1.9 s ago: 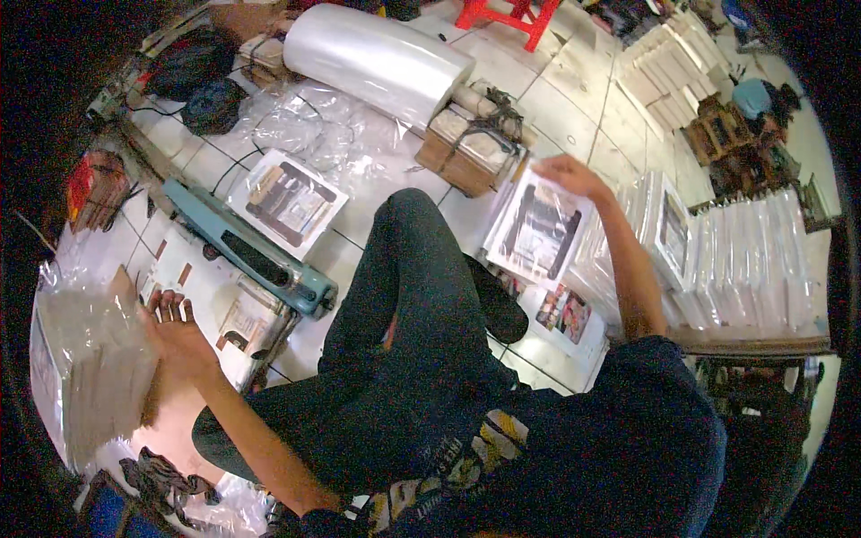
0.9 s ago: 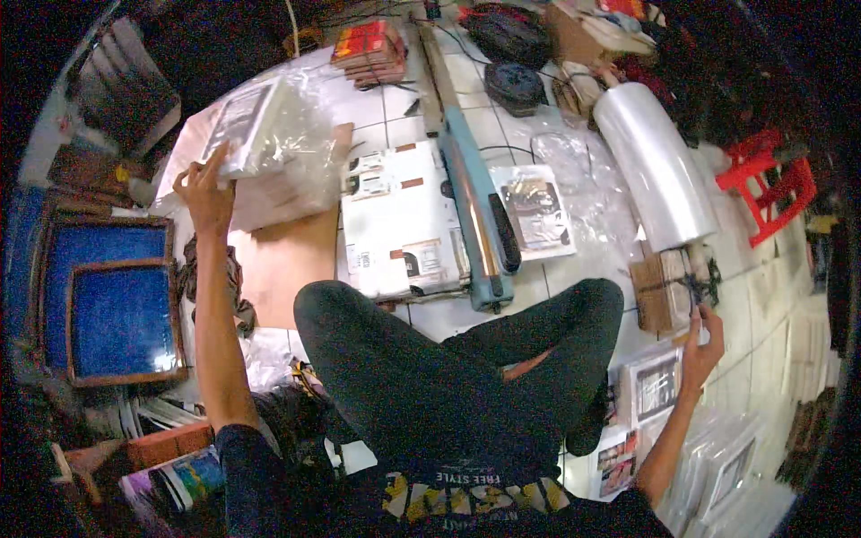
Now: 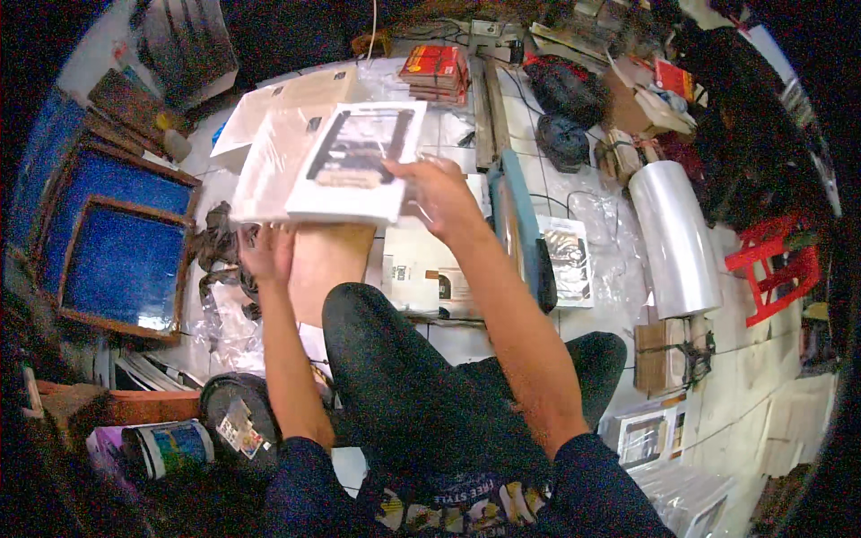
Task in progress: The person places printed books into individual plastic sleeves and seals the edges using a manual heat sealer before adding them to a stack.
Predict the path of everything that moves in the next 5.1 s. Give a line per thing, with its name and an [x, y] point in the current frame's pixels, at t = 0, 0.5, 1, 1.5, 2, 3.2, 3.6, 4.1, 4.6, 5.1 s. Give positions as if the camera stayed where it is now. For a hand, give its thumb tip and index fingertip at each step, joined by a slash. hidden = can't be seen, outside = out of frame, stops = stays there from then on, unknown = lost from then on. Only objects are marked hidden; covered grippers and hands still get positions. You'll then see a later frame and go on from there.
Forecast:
teal manual heat sealer: [519, 231] [519, 231] [519, 231] [519, 231] [519, 231] [530, 267] [519, 253] stops
plastic-sleeved white book: [358, 159] [419, 312] [552, 366] [577, 251] [567, 251] [567, 251] [567, 251] [567, 251] [567, 251] [576, 261]
plastic-sleeved book with tan back: [273, 164] [302, 291] [428, 327] [473, 244] [478, 247] [476, 215] [561, 346] [665, 443] [656, 435] [656, 435]
left hand: [239, 226]/[267, 208] [276, 285]/[271, 257] [414, 316]/[405, 305] [460, 235]/[453, 237] [465, 241]/[454, 240] [436, 211]/[441, 202] [482, 248]/[512, 245] [393, 206]/[405, 201] [416, 214]/[426, 213] [470, 294]/[462, 299]
right hand: [387, 167]/[389, 159] [463, 321]/[447, 310] [564, 358]/[567, 353] [585, 244]/[584, 246] [576, 238]/[590, 229] [542, 252]/[567, 231] [624, 348]/[635, 322] [670, 456]/[668, 454] [648, 389]/[659, 387] [594, 285]/[594, 292]

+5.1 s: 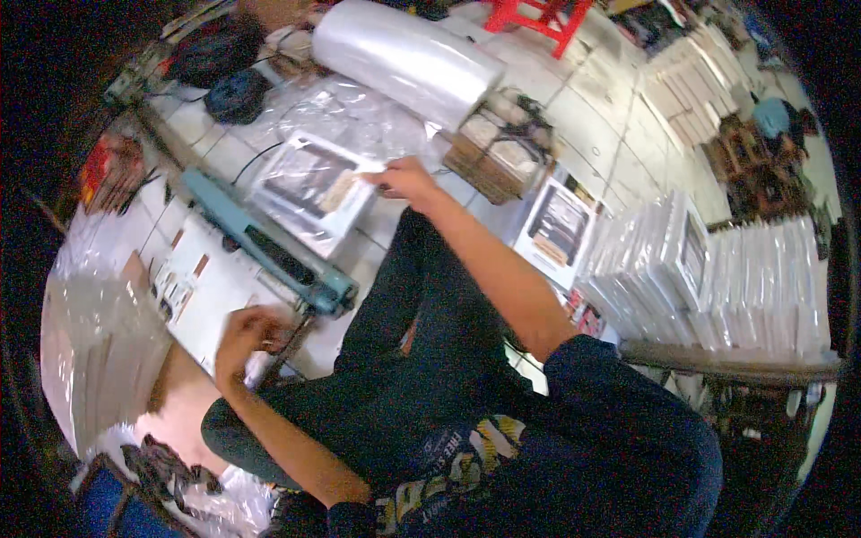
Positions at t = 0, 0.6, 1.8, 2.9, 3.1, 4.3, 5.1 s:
teal manual heat sealer: [266, 245] [266, 245] [266, 245] [253, 240] [257, 237] [262, 227] [282, 242]
plastic-sleeved white book: [318, 184] [406, 260] [367, 301] [235, 261] [233, 265] [143, 285] [188, 257]
left hand: [273, 316]/[278, 321] [386, 267]/[412, 251] [350, 306]/[355, 302] [224, 273]/[230, 282] [221, 275]/[229, 283] [146, 320]/[139, 306] [186, 307]/[166, 281]
right hand: [363, 176]/[373, 178] [476, 233]/[479, 226] [400, 222]/[399, 227] [278, 257]/[293, 222] [288, 264]/[299, 230] [310, 232]/[301, 218] [199, 233]/[207, 176]

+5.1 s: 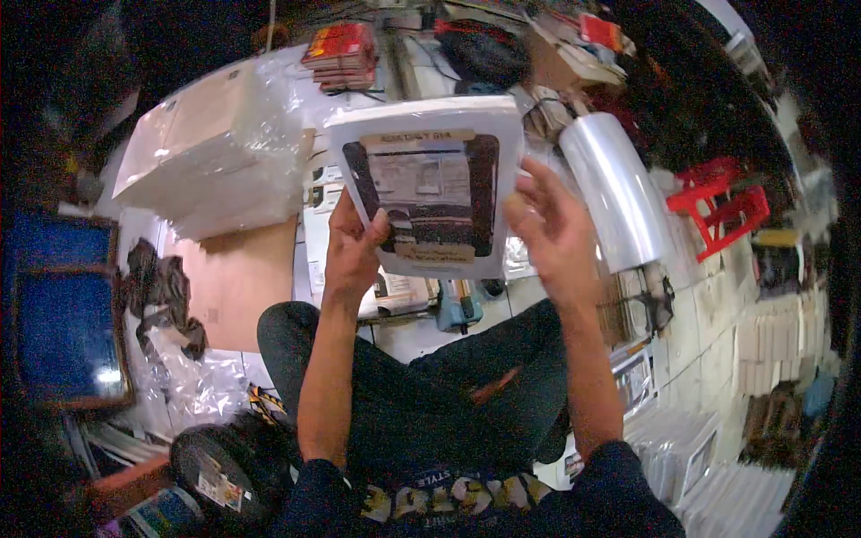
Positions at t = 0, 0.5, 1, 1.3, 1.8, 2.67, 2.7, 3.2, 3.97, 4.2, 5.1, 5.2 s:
plastic-sleeved white book: [430, 188] [637, 331] [628, 388] [619, 384] [616, 402] [615, 402] [617, 403] [739, 433] [731, 466] stops
stack of sealed books: hidden hidden [627, 403] [615, 394] [617, 401] [619, 405] [622, 405] [744, 441] [724, 464] [728, 456] [719, 463] [718, 465]
left hand: [378, 214]/[371, 180] [325, 189]/[360, 173] [594, 390]/[595, 365] [628, 352]/[611, 358] [610, 384]/[586, 367] [617, 382]/[602, 390] [617, 383]/[603, 390] [749, 410]/[736, 408] [741, 433]/[714, 424] [722, 423]/[705, 414] [525, 384]/[525, 389] [526, 385]/[527, 391]
right hand: [499, 194]/[511, 162] [650, 334]/[643, 298] [624, 381]/[640, 355] [622, 408]/[615, 411] [613, 422]/[595, 413] [609, 426]/[595, 416] [609, 427]/[595, 418] [733, 474]/[722, 456] [688, 496]/[744, 459] [689, 493]/[745, 457] [754, 441]/[756, 442] [755, 441]/[756, 441]

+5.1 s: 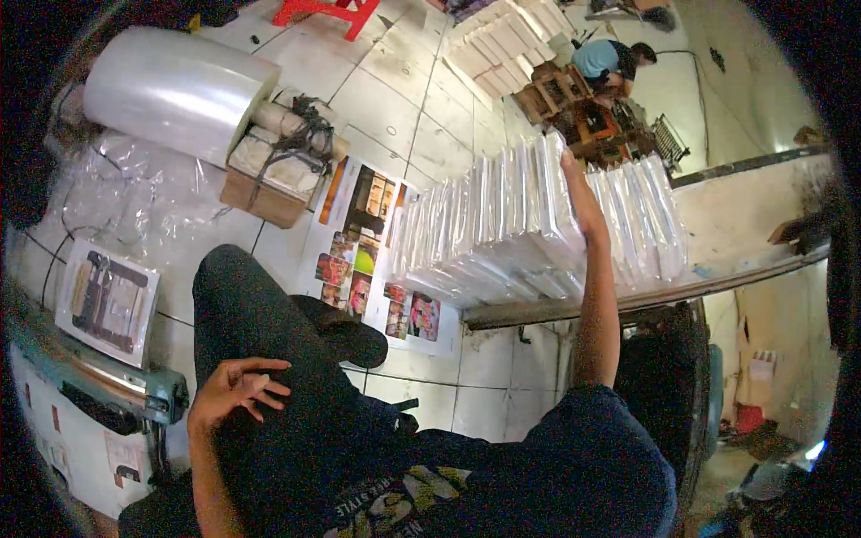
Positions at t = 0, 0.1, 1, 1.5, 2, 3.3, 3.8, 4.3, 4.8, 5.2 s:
tan book in plastic sleeve: hidden hidden hidden hidden hidden hidden hidden hidden outside [189, 494]
right hand: [568, 159]/[567, 152] [568, 158]/[566, 151] [546, 257]/[566, 167] [552, 248]/[569, 165] [569, 146]/[561, 142] [259, 352]/[268, 337] [254, 461]/[247, 445] unknown

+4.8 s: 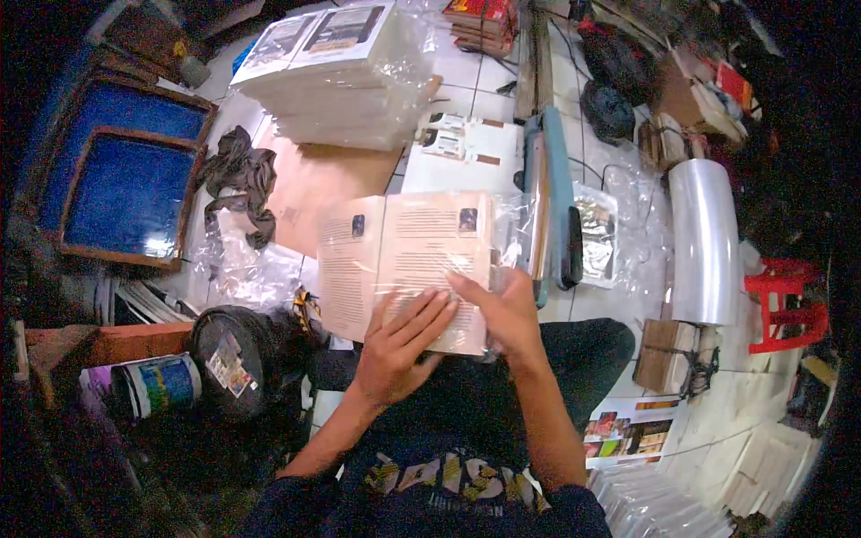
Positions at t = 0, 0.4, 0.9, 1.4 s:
tan book in plastic sleeve: [435, 269] [467, 303] [517, 355] [606, 261]
tan book in plastic sleeve: [348, 265] [366, 290] [412, 319] [495, 224]
left hand: [428, 340]/[444, 302] [330, 272]/[335, 269] [365, 290]/[371, 277] [478, 198]/[466, 213]
right hand: [454, 278]/[464, 257] [486, 314]/[490, 294] [536, 358]/[527, 347] [618, 259]/[620, 255]

